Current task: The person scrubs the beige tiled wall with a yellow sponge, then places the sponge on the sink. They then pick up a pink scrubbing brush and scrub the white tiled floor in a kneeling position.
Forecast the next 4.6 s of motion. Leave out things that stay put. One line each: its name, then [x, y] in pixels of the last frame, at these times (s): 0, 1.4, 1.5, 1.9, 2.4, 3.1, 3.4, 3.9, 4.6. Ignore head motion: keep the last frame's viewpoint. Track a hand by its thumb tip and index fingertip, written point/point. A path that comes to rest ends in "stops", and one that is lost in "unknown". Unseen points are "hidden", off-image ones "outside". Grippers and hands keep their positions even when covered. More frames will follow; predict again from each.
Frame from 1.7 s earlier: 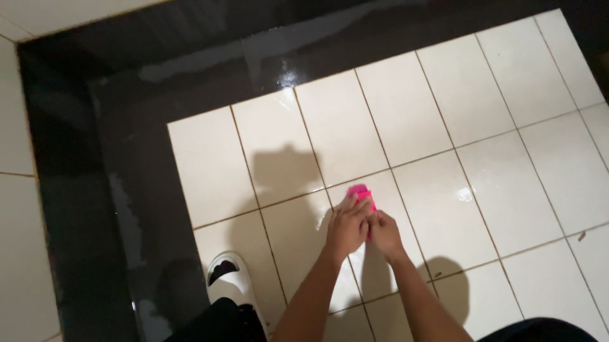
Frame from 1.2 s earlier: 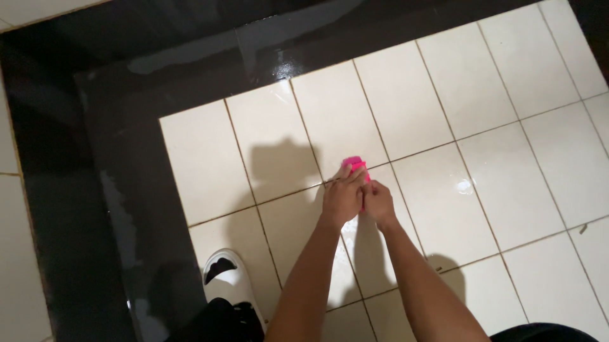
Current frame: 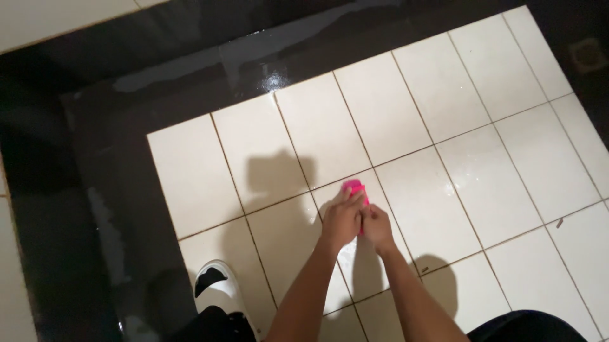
pink scrubbing brush: [358, 192] [349, 205] [347, 210] [347, 193] [339, 185] [349, 194] [348, 176] [351, 201] [348, 168]
left hand: [358, 212]/[364, 196] [349, 227]/[354, 211] [347, 234]/[353, 217] [347, 216]/[353, 199] [340, 205]/[345, 190] [350, 216]/[355, 200] [349, 196]/[354, 180] [351, 224]/[357, 207] [349, 187]/[354, 172]
right hand: [364, 209]/[357, 213] [354, 221]/[346, 228] [352, 229]/[345, 234] [352, 210]/[345, 217] [345, 200]/[339, 207] [355, 211]/[350, 219] [355, 191]/[350, 199] [357, 218]/[351, 224] [355, 182]/[349, 189]

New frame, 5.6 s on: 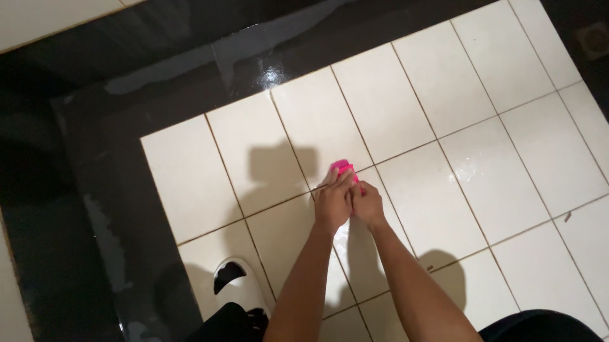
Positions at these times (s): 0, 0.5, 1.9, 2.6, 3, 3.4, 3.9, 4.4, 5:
pink scrubbing brush: [346, 172] [346, 205] [341, 179] [345, 196] [339, 181] [337, 160] [341, 185] [339, 161] [346, 166]
left hand: [348, 191]/[352, 174] [349, 227]/[354, 211] [343, 199]/[347, 183] [347, 216]/[350, 201] [342, 199]/[345, 182] [338, 178]/[345, 166] [344, 204]/[348, 188] [341, 177]/[345, 164] [346, 187]/[352, 168]
right hand: [353, 185]/[349, 195] [354, 219]/[350, 228] [349, 193]/[346, 204] [353, 211]/[349, 223] [348, 195]/[343, 203] [346, 173]/[343, 182] [350, 198]/[347, 209] [347, 172]/[344, 182] [352, 180]/[349, 188]

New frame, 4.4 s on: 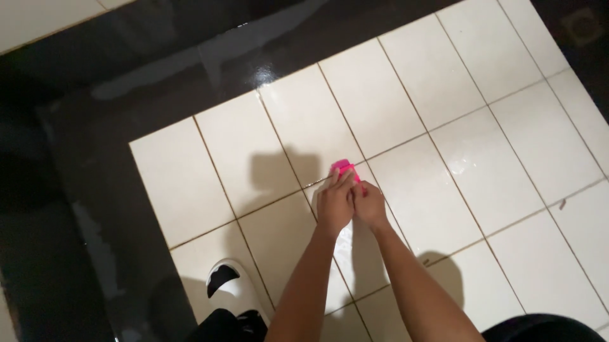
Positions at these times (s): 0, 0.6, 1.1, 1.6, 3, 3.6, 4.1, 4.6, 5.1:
pink scrubbing brush: [346, 171] [353, 177] [356, 189] [359, 162] [385, 202] [430, 253] [470, 231] [478, 248] [489, 242]
left hand: [349, 188]/[353, 175] [354, 199]/[360, 179] [357, 209]/[361, 191] [362, 180]/[367, 166] [382, 226]/[391, 210] [427, 277]/[440, 265] [461, 248]/[476, 237] [477, 266]/[490, 258] [481, 257]/[497, 249]
right hand: [354, 183]/[351, 193] [359, 191]/[356, 199] [362, 203]/[358, 211] [365, 177]/[362, 185] [385, 219]/[379, 224] [420, 268]/[414, 267] [464, 245]/[453, 247] [467, 260]/[454, 261] [479, 254]/[467, 255]

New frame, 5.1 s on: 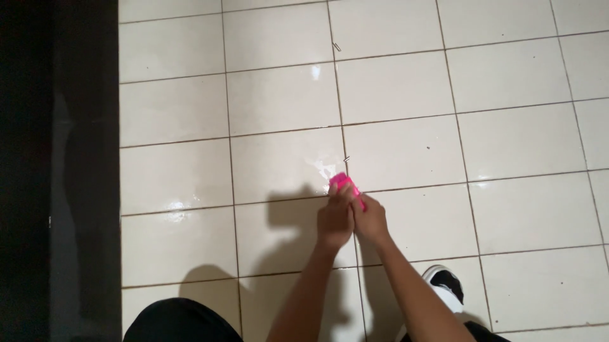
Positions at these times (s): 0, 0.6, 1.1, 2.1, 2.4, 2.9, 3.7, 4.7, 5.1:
pink scrubbing brush: [345, 184] [351, 180] [345, 153] [374, 204] [378, 184] [378, 218] [386, 176] [403, 179] [402, 204]
left hand: [350, 204]/[350, 186] [354, 200]/[356, 185] [350, 166]/[351, 154] [378, 222]/[381, 206] [379, 200]/[384, 187] [375, 240]/[379, 231] [388, 191]/[394, 178] [405, 196]/[411, 184] [401, 227]/[409, 215]
right hand: [354, 197]/[354, 203] [358, 193]/[359, 201] [351, 164]/[352, 173] [379, 217]/[377, 224] [382, 196]/[382, 203] [383, 234]/[380, 241] [389, 188]/[386, 195] [405, 193]/[402, 201] [406, 223]/[404, 230]

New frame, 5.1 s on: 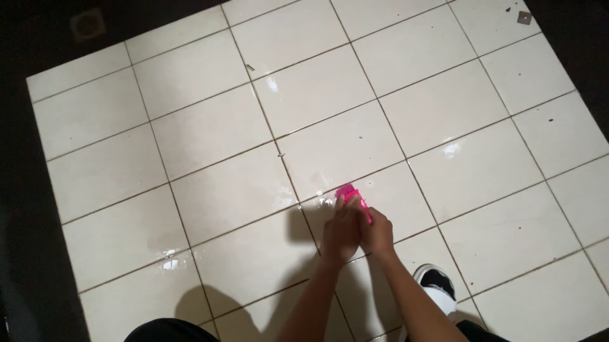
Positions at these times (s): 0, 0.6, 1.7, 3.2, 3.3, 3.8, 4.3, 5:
pink scrubbing brush: [352, 195] [349, 160] [348, 158] [287, 183] [284, 177] [297, 191] [295, 162] [327, 182]
left hand: [355, 219]/[359, 205] [351, 178]/[354, 162] [353, 176]/[356, 159] [298, 201]/[293, 185] [291, 194]/[287, 176] [304, 213]/[301, 193] [300, 181]/[299, 163] [334, 206]/[332, 183]
right hand: [362, 212]/[363, 219] [357, 172]/[358, 181] [357, 168]/[358, 176] [299, 193]/[304, 200] [295, 184]/[300, 191] [309, 199]/[315, 210] [308, 170]/[312, 178] [336, 193]/[340, 204]

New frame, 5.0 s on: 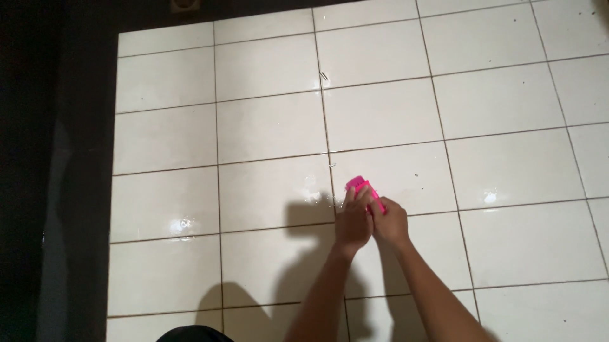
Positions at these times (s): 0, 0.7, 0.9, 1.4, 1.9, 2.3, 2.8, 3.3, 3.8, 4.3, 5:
pink scrubbing brush: [363, 187] [374, 168] [380, 189] [377, 226] [378, 205] [413, 229] [429, 202] [389, 230] [395, 202] [415, 218] [435, 204]
left hand: [366, 211]/[369, 189] [376, 187]/[381, 167] [383, 215]/[389, 192] [377, 254]/[383, 229] [383, 225]/[387, 209] [415, 256]/[420, 238] [433, 222]/[439, 207] [397, 255]/[400, 242] [395, 223]/[404, 206] [421, 243]/[427, 226] [441, 228]/[449, 208]
right hand: [370, 199]/[371, 211] [382, 179]/[381, 189] [389, 202]/[386, 212] [385, 240]/[383, 252] [386, 215]/[385, 222] [415, 244]/[411, 254] [435, 214]/[429, 223] [397, 246]/[396, 249] [400, 214]/[398, 223] [415, 235]/[416, 234] [439, 216]/[435, 225]

